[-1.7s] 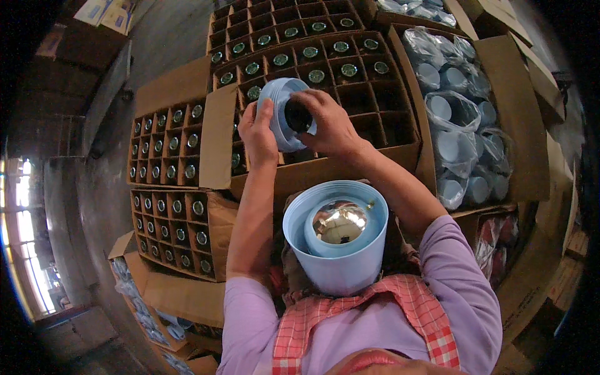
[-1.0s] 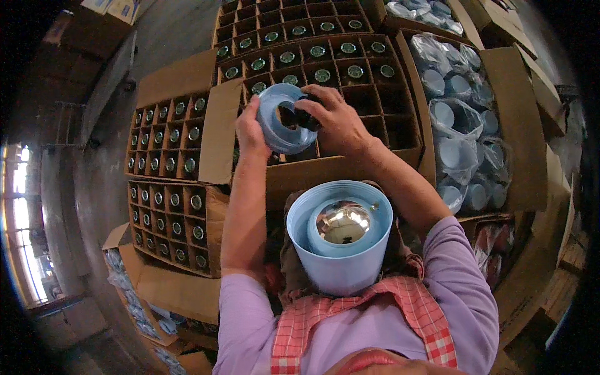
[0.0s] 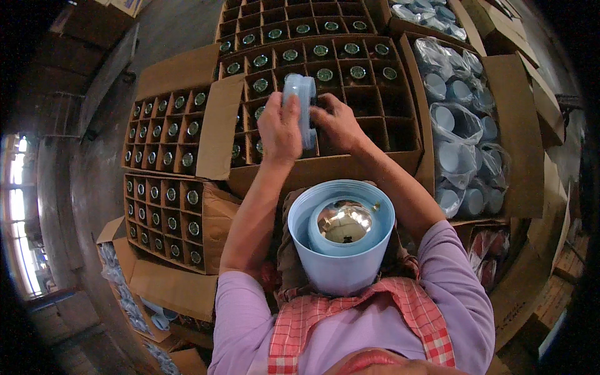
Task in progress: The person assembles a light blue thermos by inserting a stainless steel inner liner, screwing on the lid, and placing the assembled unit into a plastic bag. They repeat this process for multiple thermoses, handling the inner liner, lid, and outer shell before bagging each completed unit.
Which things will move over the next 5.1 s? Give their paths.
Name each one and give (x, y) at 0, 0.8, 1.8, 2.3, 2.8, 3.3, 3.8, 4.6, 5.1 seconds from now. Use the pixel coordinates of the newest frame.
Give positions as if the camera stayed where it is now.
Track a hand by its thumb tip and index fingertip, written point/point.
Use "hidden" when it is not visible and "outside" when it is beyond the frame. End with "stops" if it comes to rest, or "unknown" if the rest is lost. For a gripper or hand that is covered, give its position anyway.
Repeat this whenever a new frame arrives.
light blue thermos body: (340, 242) (340, 242) (340, 242) (347, 254) (356, 255) (352, 258) (355, 249) (339, 257) (333, 255)
light blue thermos base ring: (300, 111) (337, 96) (330, 204) (343, 202) (359, 204) (366, 192) (362, 180) (356, 201) (336, 213)
black screw plug: (318, 105) (333, 93) (327, 185) (340, 196) (357, 197) hidden hidden hidden (341, 207)
left hand: (288, 98)/(294, 109) (258, 141)/(254, 123) (314, 260)/(325, 203) (350, 261)/(348, 213) (327, 249)/(331, 223) (381, 242)/(360, 226) (384, 221)/(375, 211) (335, 192)/(323, 141) (325, 186)/(325, 128)
right hand: (307, 113)/(311, 99) (348, 87)/(330, 96) (351, 151)/(344, 166) (359, 156)/(354, 170) (406, 172)/(390, 155) (413, 146)/(397, 130) (407, 136)/(389, 119) (417, 202)/(383, 143) (395, 218)/(349, 197)

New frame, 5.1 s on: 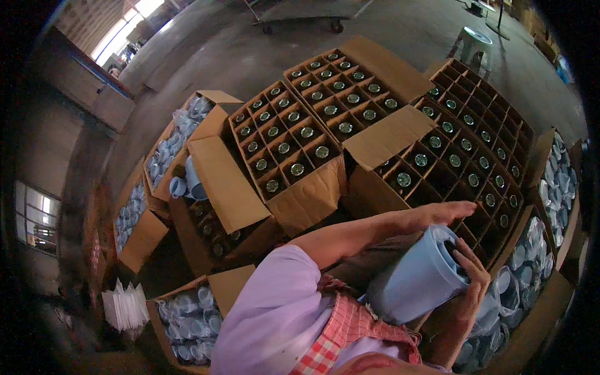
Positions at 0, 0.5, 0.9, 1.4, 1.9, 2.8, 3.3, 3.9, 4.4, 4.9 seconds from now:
light blue thermos body: (415, 279) (398, 313) (389, 316) (430, 313) (415, 325) (411, 328) (413, 332) (434, 332) (437, 326) (447, 312)
light blue thermos base ring: (449, 256) (428, 314) (412, 325) (474, 320) (459, 341) (456, 344) (453, 354) outside (480, 354) hidden
black screw plug: (456, 255) (434, 313) (414, 326) hidden hidden hidden hidden hidden hidden hidden
left hand: (454, 237)/(471, 210) (462, 260)/(471, 263) (451, 268)/(458, 273) (388, 264)/(403, 253) (346, 301)/(384, 284) (357, 300)/(391, 274) (380, 298)/(407, 289) (421, 278)/(430, 275) (408, 296)/(432, 290) (420, 277)/(425, 273)
right hand: (480, 282)/(457, 255) (439, 331)/(433, 323) (423, 345)/(421, 329) (472, 326)/(475, 315) (447, 344)/(454, 337) (451, 350)/(447, 340) (436, 354)/(444, 349) (466, 363)/(473, 354) (478, 344)/(481, 334) (478, 354)/(490, 342)

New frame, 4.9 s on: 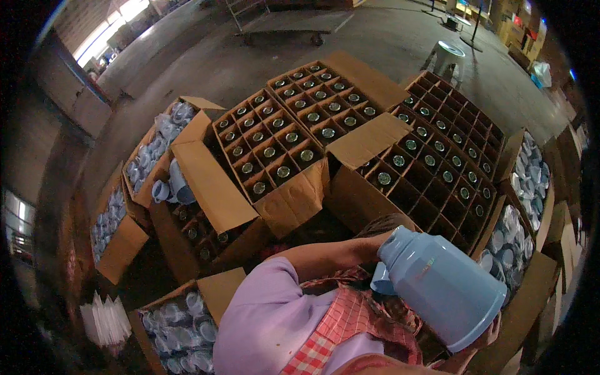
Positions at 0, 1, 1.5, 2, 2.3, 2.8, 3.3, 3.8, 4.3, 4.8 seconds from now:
light blue thermos body: (442, 286) (447, 286) (451, 291) (451, 278) (451, 293) (441, 305) (432, 295) (410, 273) (364, 189) (380, 192)
light blue thermos base ring: hidden hidden hidden hidden hidden hidden (480, 274) (446, 237) hidden hidden
light blue cup lid: (382, 279) (382, 279) (382, 279) (382, 279) (382, 279) (382, 279) (382, 279) (382, 279) (376, 276) (461, 218)
left hand: (413, 256)/(417, 252) (415, 270)/(432, 249) (427, 275)/(445, 263) (429, 245)/(431, 242) (428, 269)/(443, 252) (406, 292)/(425, 284) (385, 284)/(420, 259) (394, 247)/(401, 240) (344, 193)/(356, 191) (360, 207)/(370, 206)

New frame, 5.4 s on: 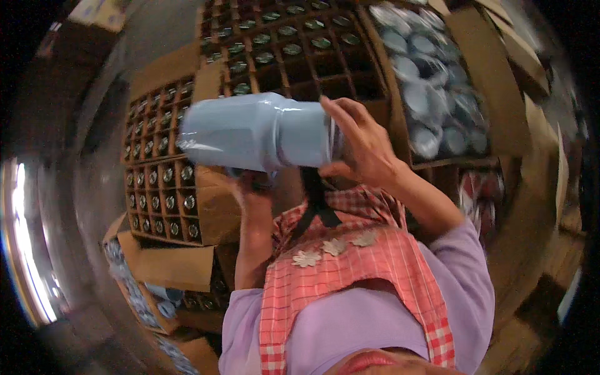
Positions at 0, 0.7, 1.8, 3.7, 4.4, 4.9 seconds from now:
light blue thermos body: (234, 132) (264, 158) (292, 176) (362, 125) (428, 73) (429, 72)
light blue thermos base ring: hidden (236, 120) (273, 150) hidden hidden hidden
light blue cup lid: (305, 134) (296, 216) hidden hidden (425, 72) (430, 68)
clear plastic bag: hidden (398, 185) (328, 46) (378, 105) (437, 67) (436, 68)
light blue cup lid: hidden hidden (468, 104) (468, 104) (468, 104) (451, 108)
left hand: (246, 166)/(245, 154) (226, 165)/(221, 149) (316, 124)/(313, 82) (309, 199)/(313, 195) (283, 182)/(278, 178) (276, 198)/(273, 196)
right hand: (326, 166)/(325, 104) (405, 188)/(410, 185) (355, 40)/(345, 32) (347, 108)/(344, 103) (435, 75)/(436, 72) (459, 88)/(459, 89)

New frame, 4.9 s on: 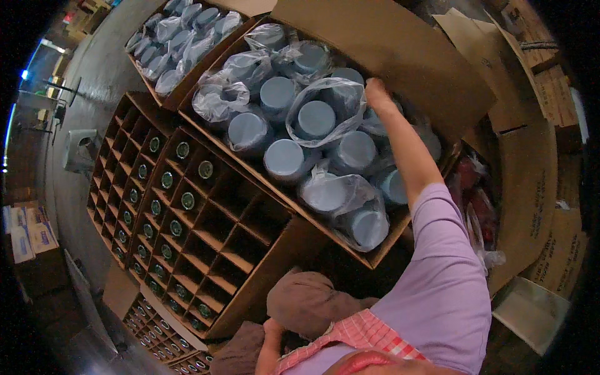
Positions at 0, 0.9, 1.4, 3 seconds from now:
light blue thermos body: (378, 127) (348, 82) (265, 363) (231, 336)
light blue cup lid: (375, 122) (290, 46) outside (298, 366)
clear plastic bag: (392, 114) (332, 68) outside (333, 237)
left hand: (285, 320)/(282, 317) (269, 306)/(264, 302) (235, 314)/(257, 287) (217, 352)/(210, 345)
right hand: (367, 86)/(367, 85) (378, 57)/(373, 48) outside (318, 244)/(316, 239)

